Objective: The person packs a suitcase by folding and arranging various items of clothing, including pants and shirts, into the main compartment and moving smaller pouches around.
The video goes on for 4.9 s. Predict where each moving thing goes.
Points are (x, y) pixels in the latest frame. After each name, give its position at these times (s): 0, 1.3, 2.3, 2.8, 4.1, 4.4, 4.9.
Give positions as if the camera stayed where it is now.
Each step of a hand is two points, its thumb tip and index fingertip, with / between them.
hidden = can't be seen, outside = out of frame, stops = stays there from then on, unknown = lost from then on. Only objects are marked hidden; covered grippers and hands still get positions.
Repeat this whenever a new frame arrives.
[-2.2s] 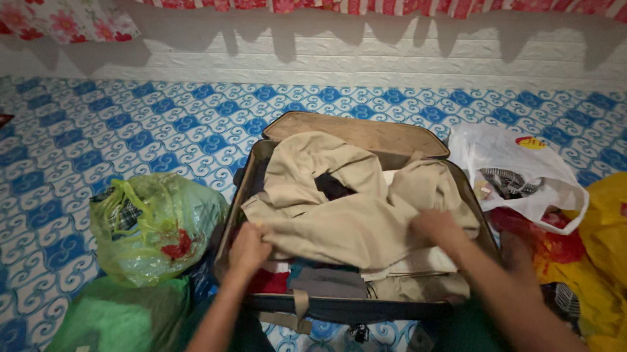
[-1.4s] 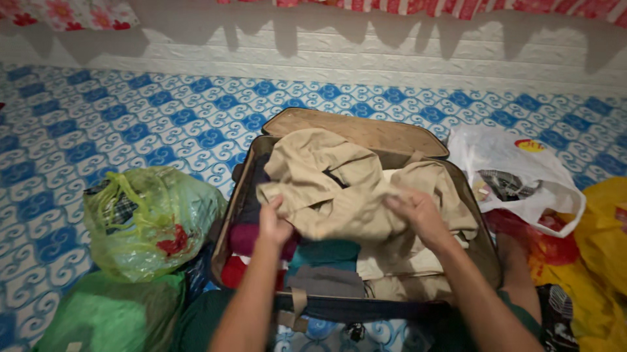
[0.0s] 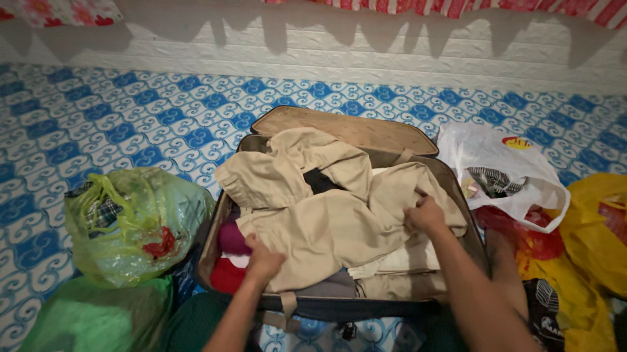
beige khaki pants: (328, 220) (319, 221) (323, 222) (296, 222) (297, 216) (296, 219) (331, 220)
left hand: (283, 251)/(251, 233) (302, 272)/(303, 229) (302, 269)/(301, 248) (350, 221)/(347, 203) (349, 189)/(348, 191) (354, 166)/(353, 167) (369, 261)/(361, 222)
right hand: (405, 206)/(416, 204) (449, 189)/(452, 164) (462, 176)/(465, 147) (367, 221)/(363, 214) (396, 191)/(399, 180) (366, 214)/(378, 190) (520, 132)/(525, 126)

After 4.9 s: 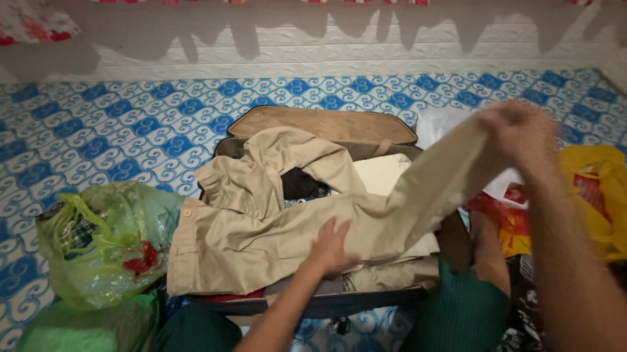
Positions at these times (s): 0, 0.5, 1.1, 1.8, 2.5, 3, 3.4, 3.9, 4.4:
beige khaki pants: (313, 220) (319, 220) (325, 227) (318, 227) (316, 224) (314, 226) (311, 232) (314, 226) (303, 227)
left hand: (355, 258)/(345, 220) (315, 264)/(321, 224) (323, 283)/(328, 247) (340, 286)/(331, 252) (335, 279)/(330, 252) (332, 268)/(325, 248) (266, 191)/(257, 169) (270, 187)/(249, 180) (231, 168)/(229, 162)
right hand: (487, 118)/(492, 111) (546, 133)/(556, 118) (535, 230)/(536, 223) (421, 204)/(423, 192) (443, 199)/(453, 195) (393, 212)/(393, 202) (383, 217)/(378, 198) (369, 225)/(363, 213) (349, 199)/(353, 190)

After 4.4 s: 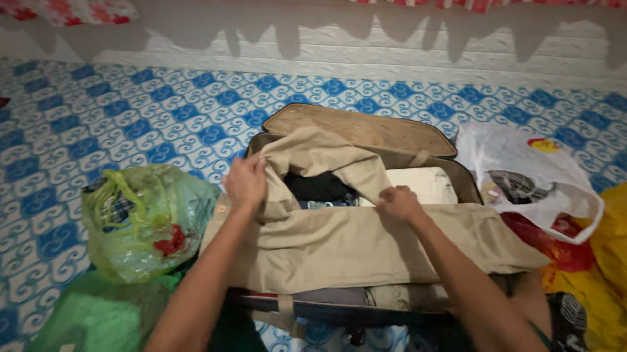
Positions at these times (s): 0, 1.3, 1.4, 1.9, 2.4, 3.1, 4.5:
beige khaki pants: (328, 230) (365, 220) (367, 220) (357, 238) (352, 239) (352, 225) (359, 236)
left hand: (264, 162)/(262, 156) (251, 174)/(244, 170) (249, 172)/(246, 168) (262, 187)/(257, 185) (249, 193)/(234, 181) (219, 180)/(223, 178) (215, 189)/(220, 180)
right hand: (377, 206)/(383, 197) (619, 129)/(612, 109) (624, 135)/(612, 112) (485, 205)/(484, 212) (439, 235)/(448, 224) (579, 221)/(580, 213) (624, 224)/(615, 221)

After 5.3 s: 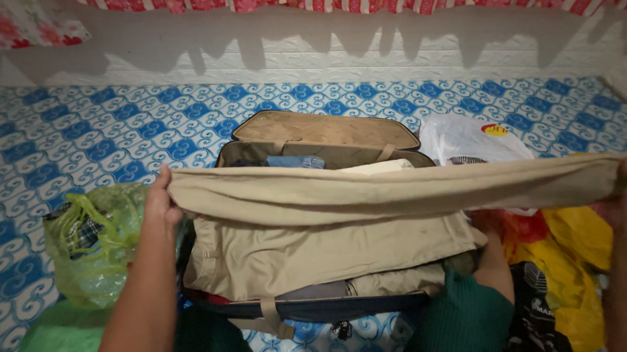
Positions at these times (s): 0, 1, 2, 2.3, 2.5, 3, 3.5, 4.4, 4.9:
beige khaki pants: (338, 217) (344, 218) (339, 215) (338, 215) (341, 208) (341, 205) (340, 204) (340, 219) (340, 234)
left hand: (165, 167)/(182, 166) (198, 174)/(207, 173) (204, 187)/(184, 170) (202, 189)/(181, 167) (202, 189)/(180, 165) (205, 189)/(189, 168) (205, 185)/(189, 168) (173, 195)/(180, 187) (204, 210)/(207, 212)
right hand: (595, 161)/(586, 162) (590, 149)/(591, 140) (561, 138)/(564, 136) (567, 127)/(570, 123) (566, 128)/(570, 118) (562, 118)/(560, 106) (527, 144)/(536, 119) (538, 189)/(537, 179) (383, 196)/(384, 175)

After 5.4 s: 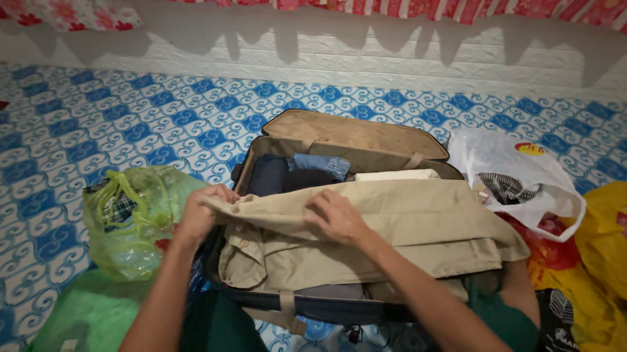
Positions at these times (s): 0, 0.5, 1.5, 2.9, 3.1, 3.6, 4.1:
beige khaki pants: (362, 235) (356, 235) (355, 233) (344, 233) (342, 232) (354, 236) (357, 237)
left hand: (231, 202)/(227, 207) (228, 198)/(231, 201) (243, 202)/(244, 189) (214, 239)/(212, 237) (206, 234)/(201, 231) (226, 240)/(213, 240) (218, 232)/(216, 220)
right hand: (306, 223)/(310, 206) (289, 230)/(293, 219) (261, 214)/(266, 205) (287, 167)/(301, 176) (291, 152)/(303, 170) (253, 196)/(265, 202) (260, 245)/(255, 230)

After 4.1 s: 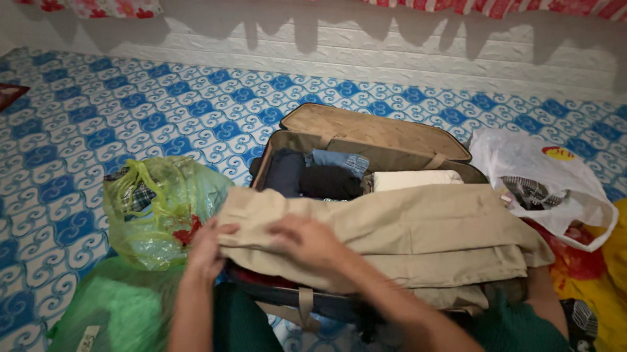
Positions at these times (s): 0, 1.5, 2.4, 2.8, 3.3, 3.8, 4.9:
beige khaki pants: (377, 238) (365, 239) (365, 239) (366, 239) (363, 242) (357, 247) (354, 245)
left hand: (236, 226)/(233, 214) (220, 235)/(212, 222) (218, 235)/(212, 222) (218, 234)/(212, 221) (218, 234)/(212, 221) (208, 245)/(199, 228) (299, 265)/(309, 239)
right hand: (281, 242)/(276, 226) (406, 221)/(406, 216) (413, 218)/(410, 212) (433, 199)/(438, 196) (427, 256)/(426, 250) (426, 276)/(424, 266) (460, 214)/(451, 199)

